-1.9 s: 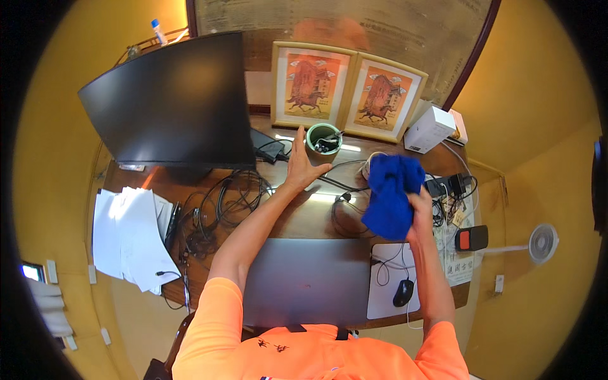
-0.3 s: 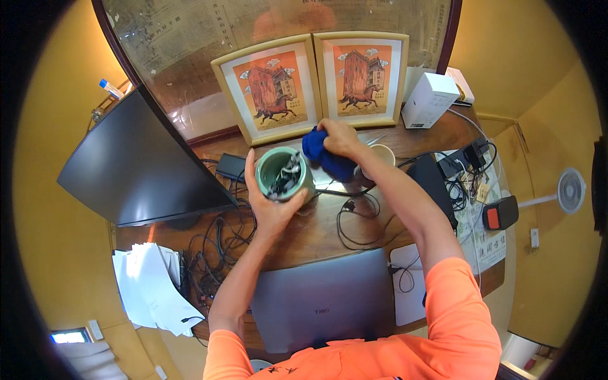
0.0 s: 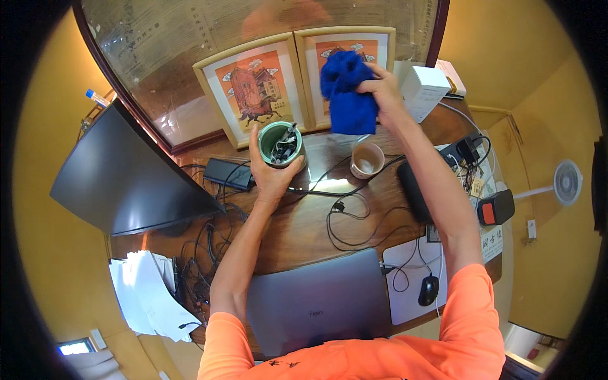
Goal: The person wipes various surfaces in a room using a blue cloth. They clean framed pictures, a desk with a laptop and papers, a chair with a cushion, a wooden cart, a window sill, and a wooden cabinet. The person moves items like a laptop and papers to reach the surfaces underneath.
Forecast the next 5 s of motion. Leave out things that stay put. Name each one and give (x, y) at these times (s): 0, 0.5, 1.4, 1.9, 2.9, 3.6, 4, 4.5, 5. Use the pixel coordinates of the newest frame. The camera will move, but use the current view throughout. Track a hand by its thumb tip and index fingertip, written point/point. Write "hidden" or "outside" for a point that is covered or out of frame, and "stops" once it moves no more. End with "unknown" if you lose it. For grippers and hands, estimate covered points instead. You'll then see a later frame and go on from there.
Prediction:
blue cloth: (349, 92) (390, 117) (353, 144) (384, 134) (352, 54) (263, 47) (197, 78) (346, 38) (374, 52)
paper cup: (367, 161) (367, 161) (347, 184) (348, 141) (359, 144) stops
framed horse picture: (253, 90) (253, 90) (253, 90) (253, 90) (253, 90) (256, 98) (265, 100) (251, 96) (246, 95)
left hand: (300, 158)/(255, 127) (300, 162)/(254, 133) (361, 189)/(348, 154) (360, 149)/(345, 115) (289, 83)/(279, 64) (199, 78)/(214, 88) (202, 89)/(212, 90) (192, 80)/(205, 90) (202, 72)/(192, 80)
right hand: (356, 90)/(351, 68) (399, 115)/(397, 94) (359, 142)/(353, 123) (389, 130)/(388, 110) (362, 56)/(354, 27) (270, 45)/(252, 23) (222, 78)/(193, 65) (364, 41)/(343, 13) (384, 55)/(374, 24)

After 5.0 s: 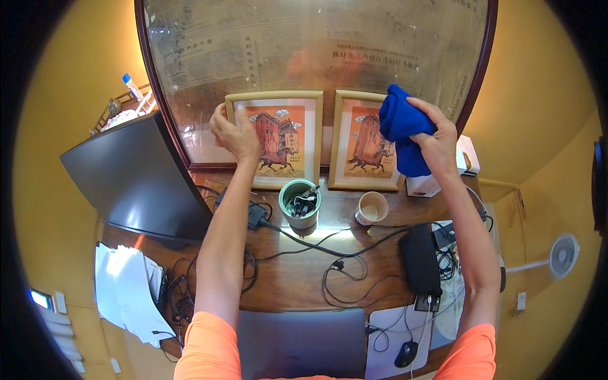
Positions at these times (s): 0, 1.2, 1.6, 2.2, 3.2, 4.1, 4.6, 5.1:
blue cloth: (405, 128) (361, 113) (440, 128) (411, 158) (361, 151) (359, 164) (324, 163) (324, 163)
framed horse picture: (275, 140) (275, 139) (275, 139) (275, 139) (280, 138) (287, 143) stops
framed horse picture: (371, 142) (380, 153) (373, 145) stops
left hand: (240, 105)/(228, 109) (341, 139)/(333, 129) (336, 132)/(325, 128) (313, 136)/(306, 122) (254, 135)/(239, 140) (326, 104)/(330, 89) (327, 107)/(331, 92) (338, 104)/(334, 87)
right hand: (412, 133)/(410, 101) (387, 119)/(364, 96) (451, 131)/(444, 105) (417, 159)/(415, 132) (364, 160)/(356, 152) (371, 167)/(362, 151) (332, 168)/(318, 154) (331, 168)/(320, 157)

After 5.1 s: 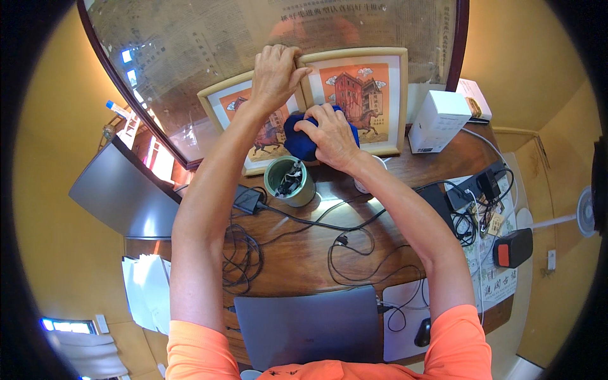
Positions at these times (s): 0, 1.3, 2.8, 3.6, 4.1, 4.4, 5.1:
blue cloth: (308, 134) (312, 138) (233, 172) (349, 150) (373, 147) (300, 139) (346, 146)
framed horse picture: (258, 122) (247, 117) (147, 99) (169, 94) (177, 90) (168, 97) (159, 108)
framed horse picture: (354, 103) (357, 79) (257, 31) (297, 25) (306, 24) (287, 29) (269, 36)
left hand: (308, 68)/(298, 52) (318, 52)/(288, 47) outside outside outside outside (204, 2)/(163, 18)
right hand: (317, 137)/(301, 129) (328, 143)/(312, 133) (249, 170)/(235, 171) (373, 141)/(352, 139) (388, 148)/(379, 137) (300, 137)/(290, 133) (358, 136)/(350, 132)

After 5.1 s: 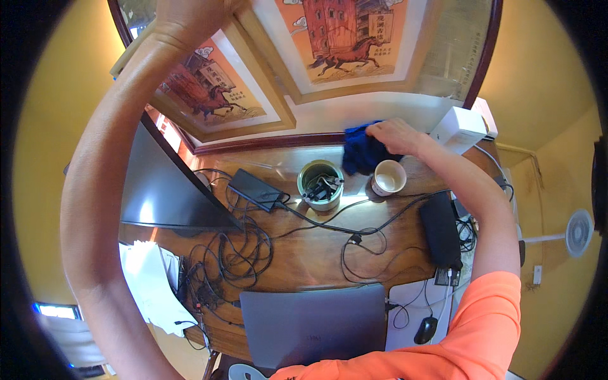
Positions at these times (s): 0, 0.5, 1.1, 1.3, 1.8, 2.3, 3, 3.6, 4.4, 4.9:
blue cloth: (367, 148) (383, 152) (382, 127) (480, 119) (455, 307) (378, 275) stops
framed horse picture: (204, 81) (211, 80) (242, 76) (257, 81) (288, 108) (284, 109) (289, 108) (289, 107) (292, 105) (293, 103)
framed horse picture: (347, 33) (354, 39) (381, 48) (395, 61) (403, 103) (393, 112) (386, 105) stops
left hand: outside outside (331, 10)/outside (355, 16)/(321, 2) (376, 65)/(349, 51) (376, 81)/(353, 67) (367, 70)/(352, 54) (334, 64)/(318, 42) (267, 117)/(249, 123) (267, 118)/(250, 123)
right hand: (379, 139)/(372, 135) (393, 150)/(384, 141) (395, 136)/(392, 130) (511, 129)/(520, 106) (492, 281)/(488, 273) (414, 261)/(401, 245) (413, 70)/(405, 57) (411, 63)/(403, 52) stops

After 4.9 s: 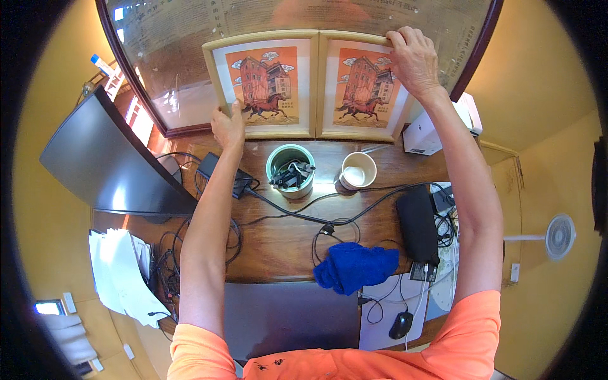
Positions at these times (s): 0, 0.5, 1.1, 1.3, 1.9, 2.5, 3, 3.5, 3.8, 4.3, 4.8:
blue cloth: (354, 267) (354, 267) (354, 267) (354, 267) (342, 259) (274, 239) (135, 236) (151, 223) (132, 213) (180, 189) (194, 173)
left hand: (238, 101)/(220, 106) (222, 103)/(210, 103) (195, 217)/(190, 197) (196, 285)/(190, 269) (231, 340)/(234, 334) (212, 340)/(215, 336) (181, 347)/(183, 344) (186, 343)/(185, 340) (186, 341)/(186, 338) (190, 339)/(189, 336) (193, 341)/(191, 338)
right hand: (395, 49)/(390, 34) (453, 120)/(443, 89) (434, 124)/(429, 89) (442, 130)/(446, 93) (366, 262)/(349, 247) (300, 247)/(282, 233) (151, 238)/(133, 231) (168, 221)/(151, 218) (139, 212)/(129, 208) (190, 195)/(187, 177) (193, 177)/(204, 165)

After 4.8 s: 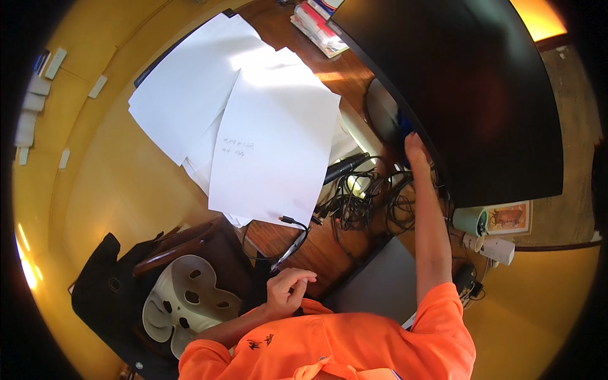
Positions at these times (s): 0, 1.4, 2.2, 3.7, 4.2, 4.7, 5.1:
blue cloth: (406, 125) (364, 121) (364, 305) (314, 213) (420, 301) (360, 297) (372, 354)
left hand: (303, 276)/(312, 274) (262, 252)/(268, 247) (228, 197)/(215, 175) (201, 149)/(203, 134) (227, 176)/(234, 163) (329, 288)/(341, 288) (332, 289)/(339, 290)
right hand: (409, 131)/(416, 131) (383, 138)/(372, 118) (374, 316)/(381, 295) (315, 242)/(315, 222) (421, 329)/(445, 307) (344, 314)/(358, 307) (370, 355)/(382, 354)

